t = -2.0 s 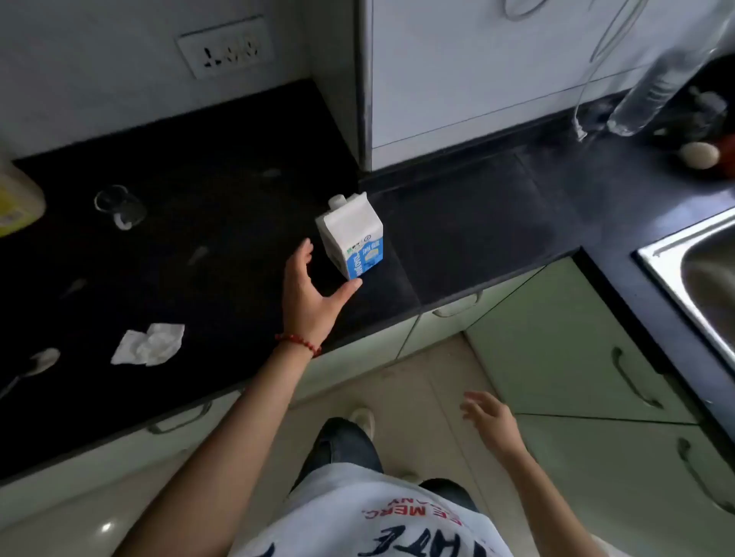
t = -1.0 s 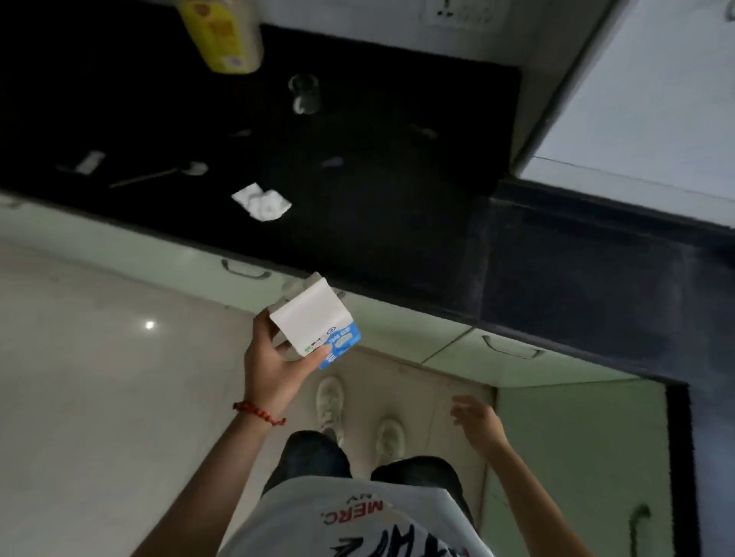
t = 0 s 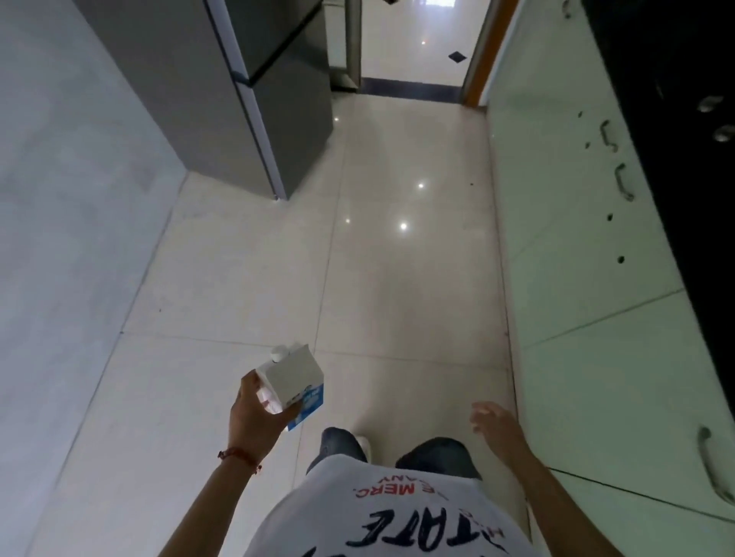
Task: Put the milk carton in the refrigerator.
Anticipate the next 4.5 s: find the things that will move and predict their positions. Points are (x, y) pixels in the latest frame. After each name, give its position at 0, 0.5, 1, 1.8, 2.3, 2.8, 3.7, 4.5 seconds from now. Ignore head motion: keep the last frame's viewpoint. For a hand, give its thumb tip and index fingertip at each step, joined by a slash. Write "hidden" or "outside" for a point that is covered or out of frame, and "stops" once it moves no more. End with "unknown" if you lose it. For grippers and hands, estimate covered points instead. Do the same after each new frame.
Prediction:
white and blue milk carton: (292, 385) (259, 217) (172, 159) outside outside outside outside outside
gray upper refrigerator door: (266, 29) (266, 29) (266, 29) (266, 29) outside outside outside outside
left hand: (302, 403)/(270, 373) (270, 234)/(235, 218) (185, 171)/(148, 164) outside outside outside outside outside
right hand: (474, 416)/(469, 412) (413, 278)/(408, 279) (293, 137)/(292, 142) outside outside outside outside outside

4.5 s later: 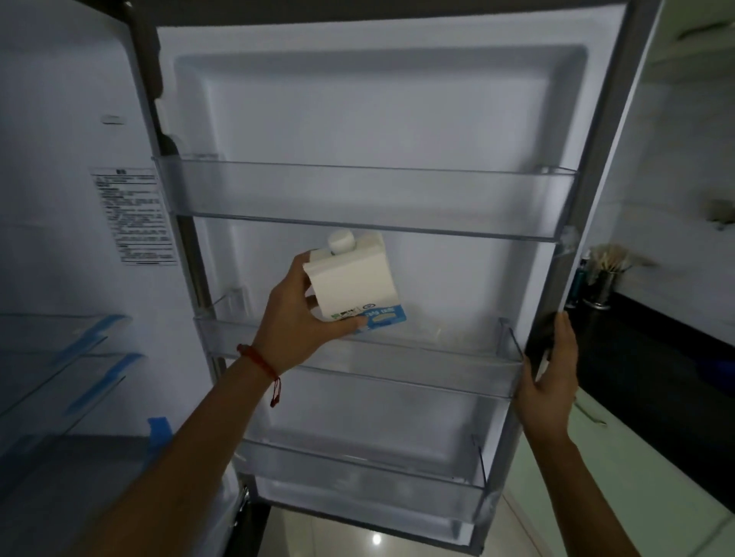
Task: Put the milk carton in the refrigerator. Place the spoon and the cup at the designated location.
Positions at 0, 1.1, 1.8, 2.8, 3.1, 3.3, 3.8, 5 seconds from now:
white and blue milk carton: (356, 283) (356, 327) (356, 327) hidden hidden hidden hidden hidden
gray upper refrigerator door: (385, 270) (384, 282) (368, 353) (98, 344) (105, 376) outside stops
left hand: (364, 327)/(338, 264) (450, 410)/(428, 370) outside/(180, 504) unknown
right hand: (523, 347)/(561, 306) (525, 393)/(567, 352) outside unknown

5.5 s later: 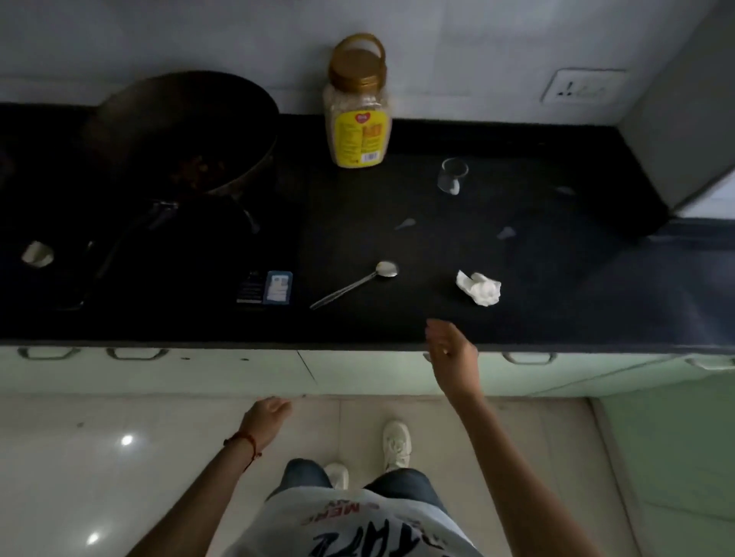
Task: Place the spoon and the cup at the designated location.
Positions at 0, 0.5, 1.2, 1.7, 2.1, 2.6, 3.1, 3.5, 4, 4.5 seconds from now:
long metal spoon: (357, 284) (357, 283) (476, 256) (535, 270) (535, 274) (408, 282) (241, 422) (141, 516) outside outside
small clear glass cup: (452, 176) (452, 176) (452, 176) (456, 172) (453, 175) (304, 272) outside outside outside outside
left hand: (291, 404)/(294, 416) (282, 415)/(291, 417) (406, 231)/(408, 230) (469, 184)/(461, 191) (458, 180)/(460, 194) (308, 291)/(322, 304) outside outside outside outside
right hand: (431, 335)/(425, 322) (388, 267)/(382, 260) (508, 244)/(507, 241) (565, 258)/(567, 251) (565, 263)/(566, 257) (428, 251)/(426, 251) (230, 385)/(225, 390) (106, 494)/(107, 497) outside outside

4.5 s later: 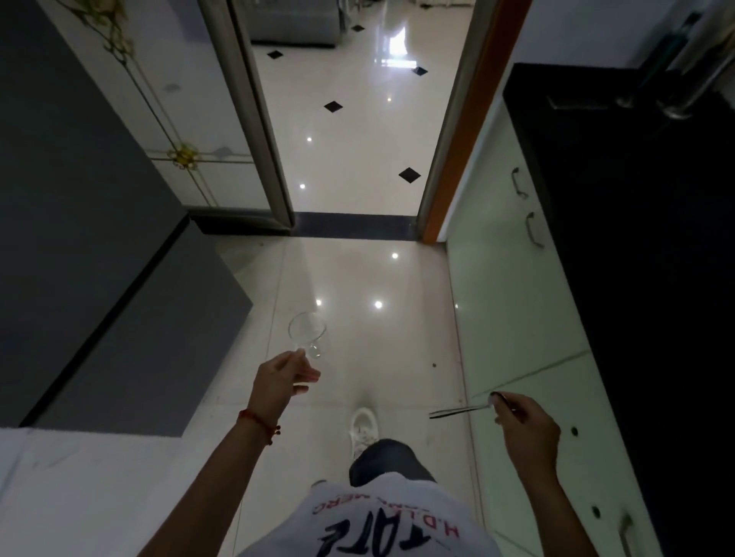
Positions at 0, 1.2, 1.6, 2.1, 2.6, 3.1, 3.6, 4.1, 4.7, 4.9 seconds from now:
long metal spoon: (469, 409) (483, 122) (576, 107) (633, 92) outside outside (730, 38) hidden hidden hidden
small clear glass cup: (308, 333) (428, 64) (534, 62) (611, 58) (623, 52) (630, 40) (620, 55) (650, 69) (716, 113) (715, 119)
left hand: (301, 349)/(313, 368) (415, 80)/(417, 83) (518, 74)/(516, 78) (589, 67)/(584, 67) (605, 57)/(598, 65) (617, 36)/(601, 59) (602, 60)/(598, 64) (632, 74)/(624, 78) (703, 119)/(696, 121) (703, 123)/(698, 126)
right hand: (492, 397)/(492, 396) (507, 120)/(504, 115) (606, 107)/(606, 100) (669, 92)/(672, 87) outside outside (729, 40)/(734, 38) (660, 145)/(681, 155) (654, 151)/(675, 159) (654, 153)/(672, 161)

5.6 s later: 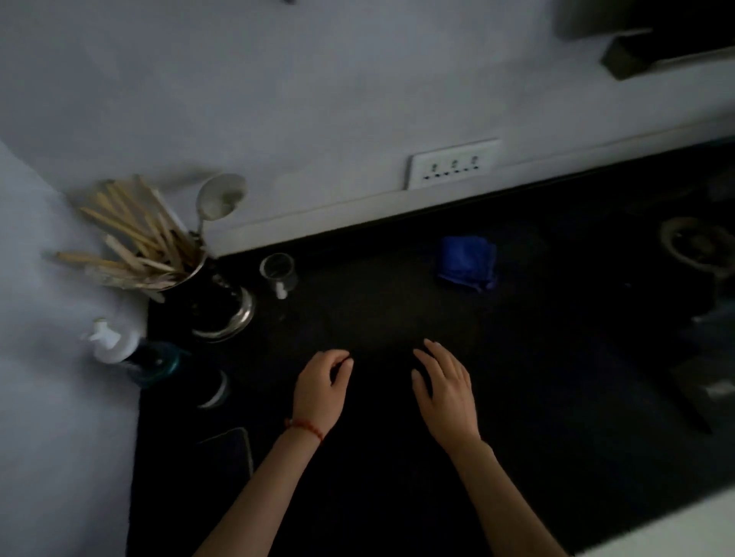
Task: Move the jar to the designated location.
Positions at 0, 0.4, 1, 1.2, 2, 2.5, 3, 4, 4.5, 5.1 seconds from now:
left hand: (348, 358)/(349, 350) (535, 481)/(506, 443) outside outside outside outside outside outside outside outside
right hand: (412, 370)/(412, 343) outside/(708, 536) outside outside outside outside outside outside outside outside

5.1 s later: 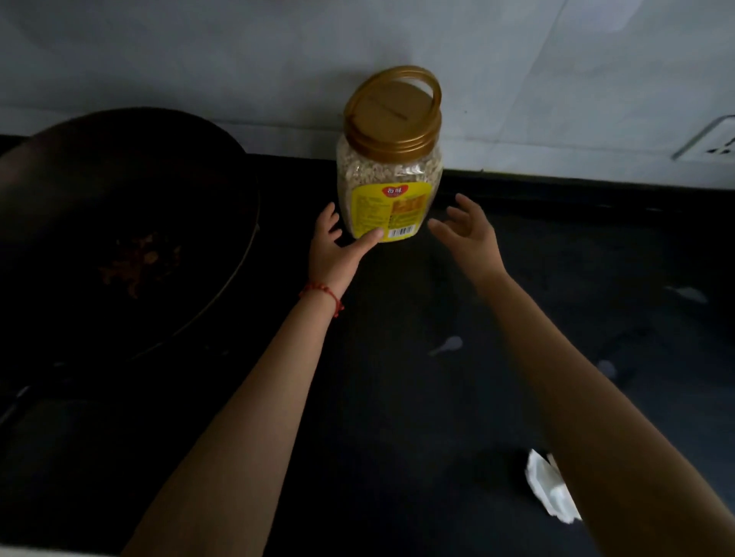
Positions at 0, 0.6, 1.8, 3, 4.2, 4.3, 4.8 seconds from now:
oat jar with yellow label and gold lid: (390, 163) (395, 187) (437, 407) hidden hidden hidden outside
left hand: (381, 231)/(333, 204) (396, 241)/(345, 205) (458, 466)/(364, 362) unknown
right hand: (428, 223)/(455, 196) (405, 235)/(434, 203) (490, 464)/(455, 334) unknown

